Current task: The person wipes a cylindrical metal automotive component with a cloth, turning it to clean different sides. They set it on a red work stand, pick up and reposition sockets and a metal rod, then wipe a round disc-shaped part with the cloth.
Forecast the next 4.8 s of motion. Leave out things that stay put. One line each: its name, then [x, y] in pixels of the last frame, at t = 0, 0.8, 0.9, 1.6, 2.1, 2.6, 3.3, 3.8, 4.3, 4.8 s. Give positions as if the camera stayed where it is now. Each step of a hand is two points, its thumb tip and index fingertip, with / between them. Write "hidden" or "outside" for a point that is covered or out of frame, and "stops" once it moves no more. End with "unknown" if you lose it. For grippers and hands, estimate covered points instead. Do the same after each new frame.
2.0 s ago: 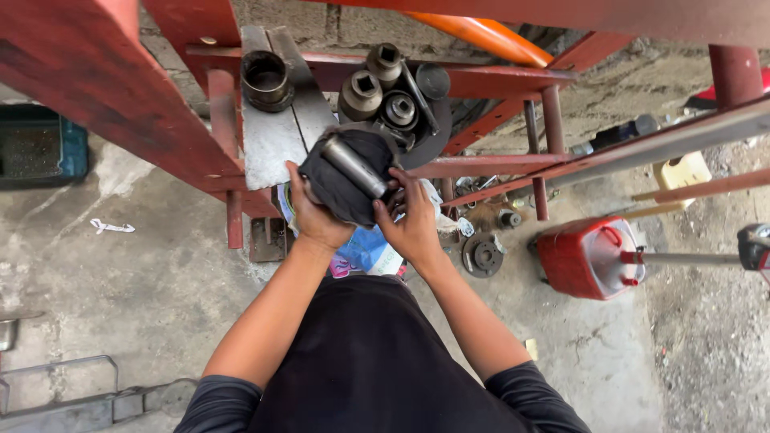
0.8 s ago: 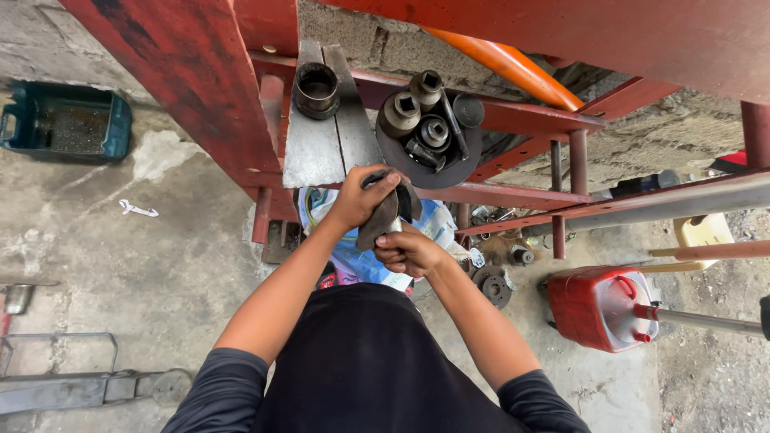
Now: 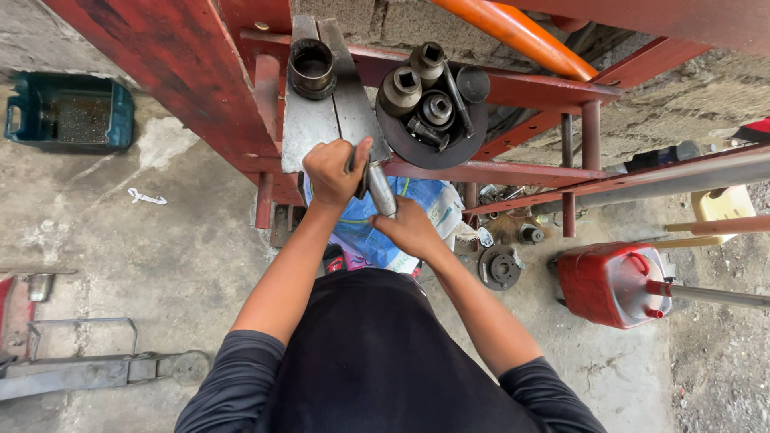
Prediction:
dark grey cloth: [360, 178] [385, 218] [379, 215] [362, 194] [380, 242] [389, 241] [357, 257] [371, 249] [376, 257] [379, 264]
shiny silver metal cylinder: [380, 190] [417, 154] [417, 155] [350, 162] [393, 202] [387, 221] [377, 254] [395, 214] [396, 212] [378, 212]
left hand: [365, 140]/[348, 160] [419, 218]/[422, 199] [393, 200]/[412, 192] [363, 190]/[374, 193] [379, 197]/[415, 234] [387, 252]/[412, 234] [362, 222]/[411, 226] [366, 207]/[405, 228] [394, 227]/[414, 248] [403, 238]/[411, 239]
right hand: [373, 219]/[384, 215] [396, 184]/[409, 174] [396, 184]/[412, 171] [446, 192]/[442, 166] [426, 199]/[397, 181] [435, 229]/[402, 201] [397, 223]/[383, 215] [424, 212]/[387, 187] [415, 198]/[410, 190] [409, 217]/[401, 203]

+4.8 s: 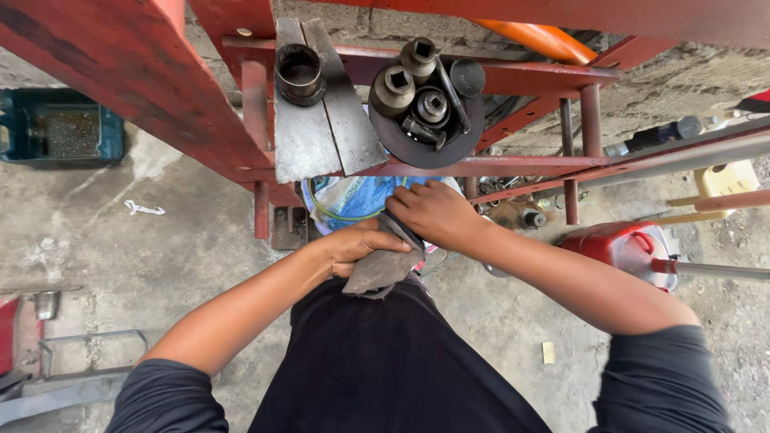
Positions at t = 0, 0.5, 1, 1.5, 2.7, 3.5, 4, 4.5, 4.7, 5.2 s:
dark grey cloth: [383, 267] [366, 243] [340, 236] [416, 187] [410, 173] [537, 263] [253, 192] [342, 178] [381, 173] [469, 141]
shiny silver metal cylinder: [378, 220] [365, 217] [339, 200] [468, 191] [450, 87] stops
dark hollow metal sleeve: [298, 71] [298, 71] [298, 71] [298, 71] [298, 71] [303, 70] [325, 143] [343, 208] [370, 208] [432, 190]
left hand: [405, 241]/[413, 239] [349, 186]/[377, 212] [312, 194]/[347, 210] [386, 167]/[399, 164] [406, 170]/[404, 167] [310, 95]/[293, 30] [332, 145]/[312, 132] [317, 180]/[333, 176] [341, 179]/[368, 173] [409, 137]/[454, 120]
right hand: [410, 218]/[401, 205] [371, 194]/[358, 181] [372, 188]/[367, 176] [451, 191]/[439, 187] [444, 173]/[430, 158] [555, 260]/[544, 248] [307, 214]/[290, 178] [188, 277]/[156, 259] [385, 178]/[366, 160] [478, 202]/[464, 172]

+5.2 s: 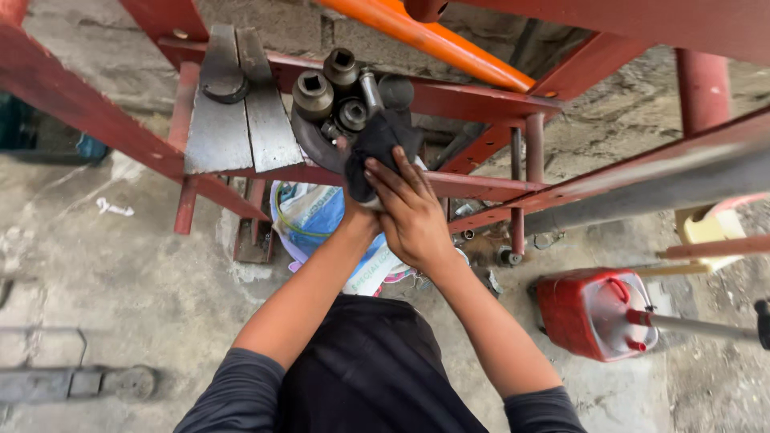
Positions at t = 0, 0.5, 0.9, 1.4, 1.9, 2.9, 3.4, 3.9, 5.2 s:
dark grey cloth: [378, 147] [460, 185] [448, 182] [432, 197] [393, 187] [399, 217] [422, 220] [445, 202] [455, 190]
dark hollow metal sleeve: [339, 193] [406, 172] [438, 172] [399, 171] hidden hidden [413, 214] [428, 200] [409, 212]
left hand: [339, 145]/[383, 133] [377, 141]/[413, 150] [443, 154]/[439, 143] [368, 158]/[399, 161] [414, 200]/[405, 213] [409, 219]/[392, 228] [436, 260]/[406, 237] [413, 176]/[390, 157] [382, 188]/[410, 181]
right hand: [389, 212]/[372, 177] [477, 188]/[472, 164] [486, 173]/[459, 150] [483, 178]/[451, 160] [399, 192]/[394, 171] [396, 184]/[388, 193] [414, 189]/[400, 195] [466, 174]/[437, 167] [474, 158]/[453, 158]

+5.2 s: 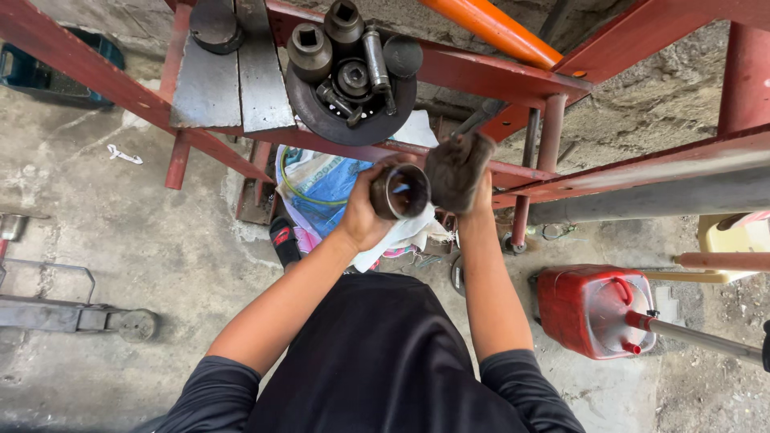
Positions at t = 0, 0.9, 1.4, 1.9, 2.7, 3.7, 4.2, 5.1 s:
dark grey cloth: [458, 171] [418, 191] [407, 195] [428, 183] [402, 208] [357, 192] [412, 178] [400, 191]
dark hollow metal sleeve: [401, 191] [398, 188] [397, 186] [419, 191] [379, 213] [423, 201] [430, 207] [434, 191]
left hand: [378, 162]/[409, 157] [421, 188]/[408, 162] [400, 136]/[412, 157] [428, 214]/[413, 168] [369, 182]/[401, 194] [360, 157]/[333, 168] [431, 194]/[427, 160] [411, 195]/[411, 182]
right hand: [483, 138]/[460, 137] [450, 181]/[423, 162] [395, 210]/[402, 209] [446, 173]/[433, 171] [417, 199]/[426, 162] [428, 219]/[434, 172] [456, 205]/[450, 167] [430, 210]/[459, 167]

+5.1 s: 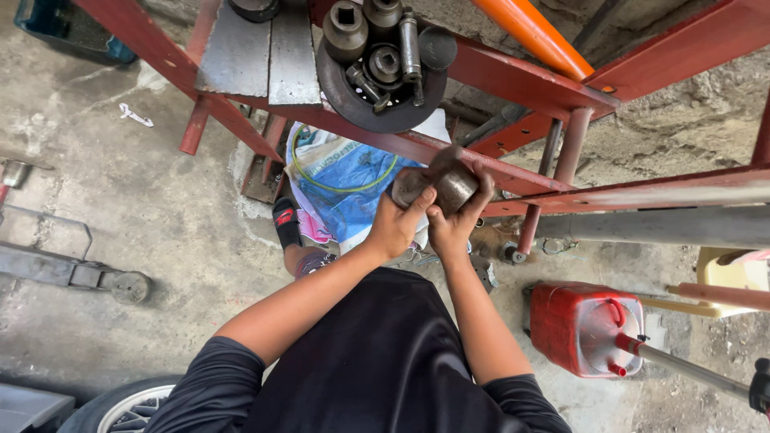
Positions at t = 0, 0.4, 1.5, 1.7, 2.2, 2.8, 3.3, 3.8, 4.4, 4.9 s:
dark grey cloth: [415, 184] [411, 202] [231, 200] [209, 187] [393, 201] [420, 264] [404, 137] [367, 169] [449, 182] [387, 174]
dark hollow metal sleeve: [454, 188] [424, 207] [365, 45] [361, 34] [347, 28] stops
round solid metal disc: [255, 5] [255, 5] [255, 5] [255, 5] [255, 5] [314, 92] [358, 156] [377, 154] [421, 152] [418, 177]
left hand: [426, 189]/[427, 177] [418, 212]/[423, 200] [203, 192]/[223, 190] [200, 180]/[216, 174] [326, 52]/[318, 5] [300, 29]/outside [308, 111]/[375, 115] [314, 123]/[372, 107] [385, 97]/[442, 132] [410, 190]/[401, 141]
right hand: [445, 207]/[478, 168] [448, 182]/[414, 187] [372, 64]/outside [369, 66]/outside [424, 198]/[413, 192] [447, 279]/[441, 264] [384, 166]/[416, 125] [384, 211]/[367, 181] [481, 170]/[454, 144] [434, 173]/[430, 156]

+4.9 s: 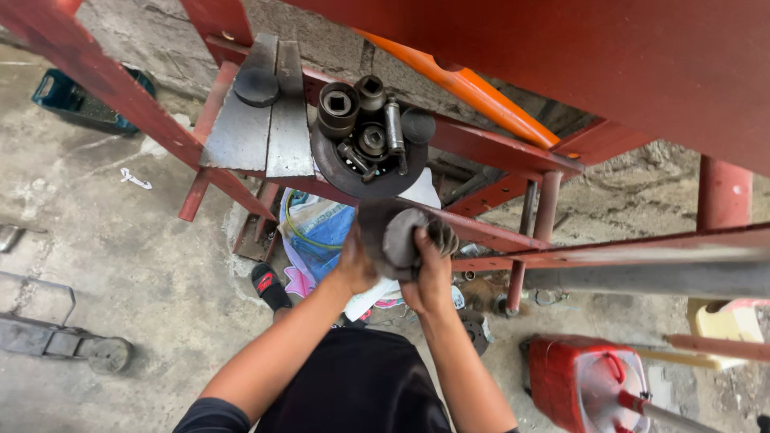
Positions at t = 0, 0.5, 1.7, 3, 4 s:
dark grey cloth: [375, 235] [365, 273] [403, 244] [376, 217] [398, 230]
round solid metal disc: [405, 237] [379, 253] hidden hidden [372, 219]
left hand: [398, 249]/[388, 204] [325, 228]/[374, 224] [383, 227]/[407, 231] [356, 206]/[383, 204] [340, 201]/[385, 199]
right hand: [420, 233]/[416, 217] [383, 247]/[393, 239] [418, 248]/[418, 232] [374, 237]/[377, 199] [422, 213]/[443, 188]

